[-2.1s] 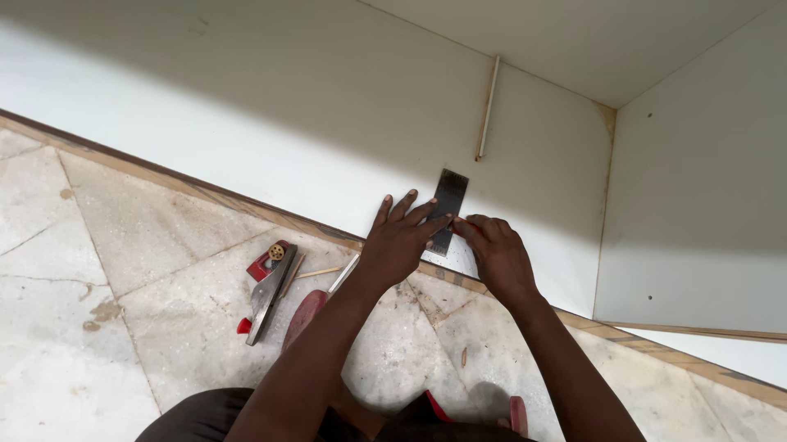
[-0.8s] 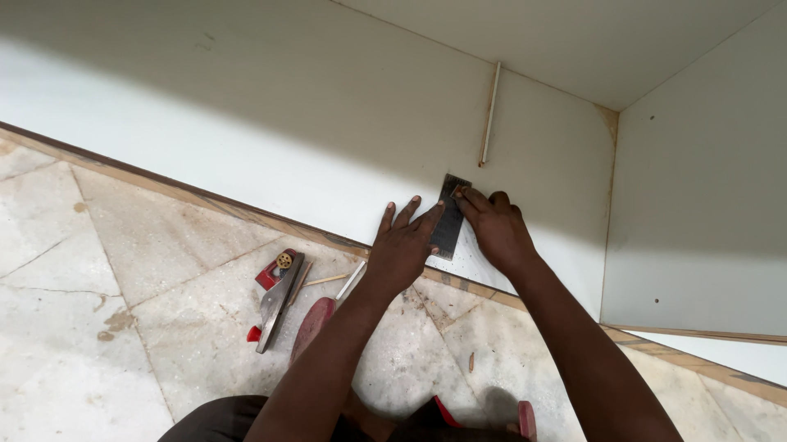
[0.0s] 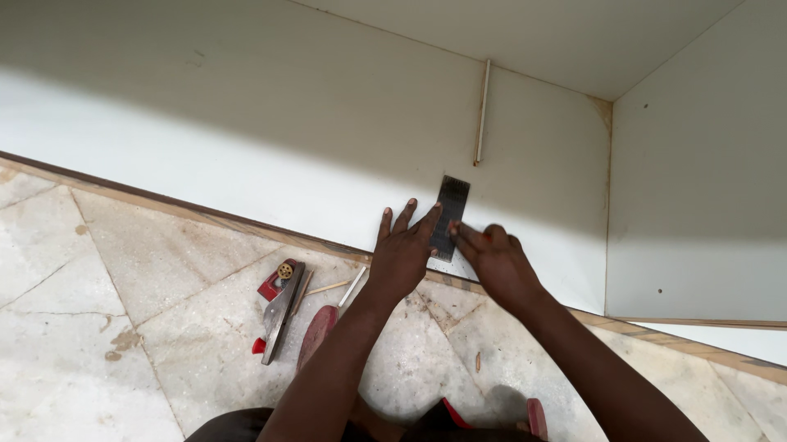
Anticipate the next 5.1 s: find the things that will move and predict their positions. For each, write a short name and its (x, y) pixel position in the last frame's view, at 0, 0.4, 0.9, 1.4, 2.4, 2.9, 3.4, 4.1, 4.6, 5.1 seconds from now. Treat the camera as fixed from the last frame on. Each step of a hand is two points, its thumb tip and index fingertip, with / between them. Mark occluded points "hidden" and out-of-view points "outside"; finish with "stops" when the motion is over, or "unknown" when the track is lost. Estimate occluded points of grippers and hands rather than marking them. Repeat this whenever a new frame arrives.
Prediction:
flat orange scraper blade: (473, 237) (464, 246) (467, 250) (468, 252) (468, 251) (469, 247) (470, 241) (474, 207) (470, 209) (465, 210)
right hand: (482, 258)/(456, 232) (468, 267)/(446, 245) (470, 273)/(448, 245) (470, 275)/(446, 249) (483, 269)/(450, 242) (474, 264)/(455, 239) (477, 259)/(455, 235) (473, 221)/(458, 201) (468, 224)/(456, 205) (465, 227)/(451, 203)

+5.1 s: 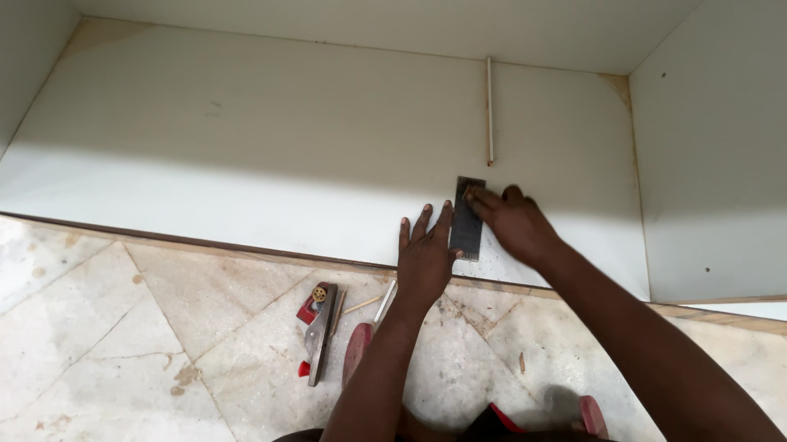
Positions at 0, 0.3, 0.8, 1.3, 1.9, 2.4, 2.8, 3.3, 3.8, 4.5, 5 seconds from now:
flat orange scraper blade: (487, 200) (488, 223) (490, 219) (494, 208) (506, 189) (508, 186) (509, 187) (510, 188) (510, 184) (511, 221) (510, 226)
right hand: (489, 217)/(471, 196) (501, 243)/(474, 221) (500, 237)/(473, 216) (503, 225)/(478, 208) (528, 205)/(487, 185) (525, 201)/(487, 185) (525, 206)/(492, 189) (523, 206)/(492, 189) (529, 206)/(494, 185) (527, 234)/(488, 215) (532, 239)/(489, 223)

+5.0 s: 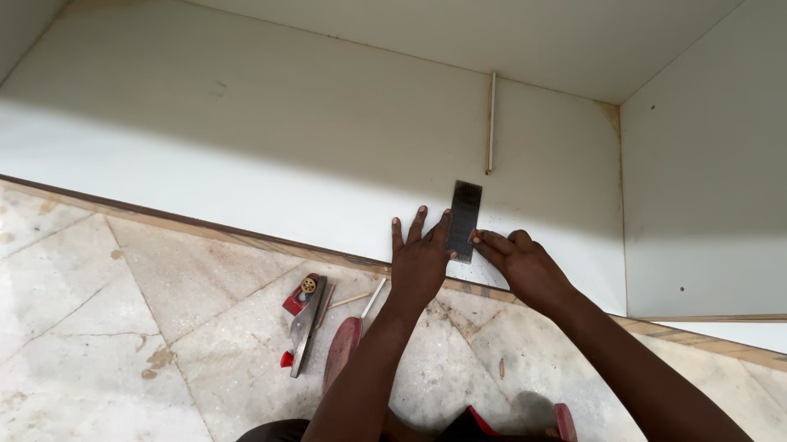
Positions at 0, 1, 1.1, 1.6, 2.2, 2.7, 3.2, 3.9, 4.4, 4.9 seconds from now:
dark rectangular sharpening plate: (464, 221) (464, 221) (464, 221) (464, 221) (464, 221) (464, 221) (450, 209) (500, 315) (506, 341) (504, 366)
flat orange scraper blade: (494, 242) (529, 338) (528, 346) (524, 349) (520, 354) (535, 343) (623, 301) (536, 355) (540, 350) (534, 363)
left hand: (454, 253)/(446, 212) (510, 313)/(505, 289) (520, 323)/(512, 309) (509, 314)/(502, 314) (511, 320)/(504, 320) (510, 301)/(498, 307) (459, 235)/(435, 211) (488, 315)/(496, 261) (475, 318)/(508, 304) (458, 421)/(480, 313)
right hand: (514, 257)/(475, 237) (552, 339)/(526, 300) (550, 343)/(521, 306) (546, 334)/(512, 325) (543, 338)/(508, 329) (551, 337)/(525, 318) (614, 310)/(625, 275) (524, 365)/(529, 329) (513, 366)/(541, 323) (503, 386)/(540, 340)

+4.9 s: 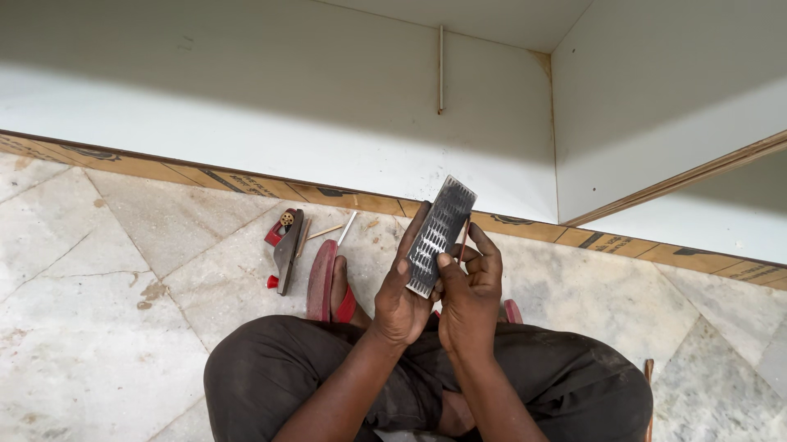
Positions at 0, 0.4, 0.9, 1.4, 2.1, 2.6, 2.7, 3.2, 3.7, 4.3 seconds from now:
dark rectangular sharpening plate: (440, 237) (422, 226) (429, 234) (429, 234) (437, 236) (428, 225) (430, 228) (434, 233) (432, 228) (440, 226)
flat orange scraper blade: (465, 239) (463, 266) (458, 230) (452, 234) (459, 227) (438, 265) (439, 263) (461, 217) (439, 254) (470, 225)
left hand: (405, 261)/(423, 210) (377, 235)/(412, 199) (384, 237)/(423, 215) (377, 238)/(420, 218) (381, 242)/(424, 218) (375, 235)/(418, 211) (376, 235)/(419, 212) (379, 239)/(422, 216) (381, 236)/(425, 211) (387, 237)/(430, 211)
right hand: (443, 257)/(469, 226) (447, 270)/(460, 239) (452, 237)/(453, 217) (447, 250)/(442, 227) (456, 240)/(451, 214) (441, 273)/(432, 245) (433, 274)/(426, 251) (459, 233)/(455, 206) (439, 277)/(428, 243) (469, 247)/(462, 221)

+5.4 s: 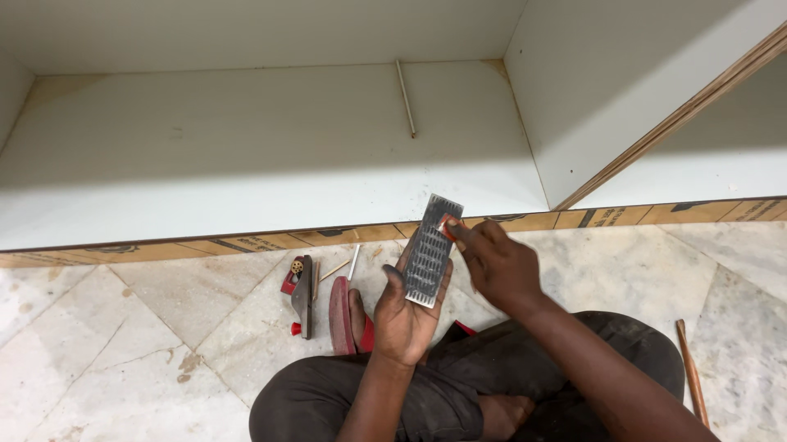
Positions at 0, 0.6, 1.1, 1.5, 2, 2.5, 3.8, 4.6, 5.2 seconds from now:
dark rectangular sharpening plate: (432, 250) (428, 238) (434, 244) (430, 243) (429, 240) (428, 242) (421, 239) stops
flat orange scraper blade: (459, 235) (447, 254) (461, 225) (456, 237) (452, 282) (462, 219) (447, 296) (538, 328) (529, 328)
left hand: (384, 269)/(423, 237) (379, 259)/(422, 231) (384, 263)/(421, 233) (384, 261)/(422, 230) (379, 258)/(420, 225) (380, 264)/(417, 227) (372, 253)/(411, 222) stops
right hand: (460, 251)/(451, 228) (450, 267)/(435, 243) (463, 239)/(454, 213) (456, 258)/(444, 231) (444, 291)/(428, 271) (462, 238)/(454, 214) (448, 305)/(438, 282) (562, 304)/(527, 308) (550, 303)/(517, 314)

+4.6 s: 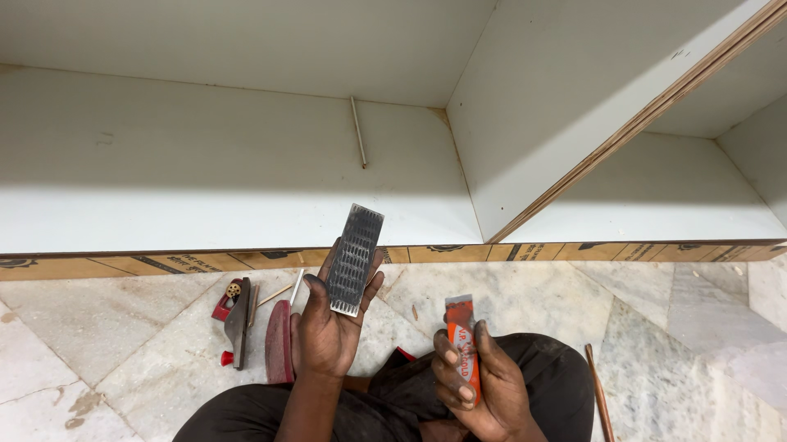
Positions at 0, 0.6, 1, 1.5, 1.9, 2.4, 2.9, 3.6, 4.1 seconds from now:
dark rectangular sharpening plate: (354, 260) (358, 262) (364, 265) (368, 267) (376, 269) (372, 268) (375, 266) (380, 270) (383, 270)
flat orange scraper blade: (464, 349) (455, 349) (413, 313) (399, 269) (402, 255) (394, 274) (392, 297) (391, 302) (412, 249)
left hand: (307, 278)/(343, 241) (311, 279)/(349, 242) (320, 287)/(357, 253) (323, 282)/(364, 257) (328, 283)/(370, 262) (327, 281)/(369, 257) (325, 281)/(370, 255) (331, 281)/(376, 258) (333, 285)/(376, 260)
right hand: (484, 326)/(454, 330) (473, 325)/(445, 336) (403, 321)/(398, 300) (397, 284)/(387, 266) (398, 273)/(388, 255) (391, 297)/(379, 274) (391, 309)/(376, 289) (390, 306)/(378, 286) (409, 273)/(397, 253)

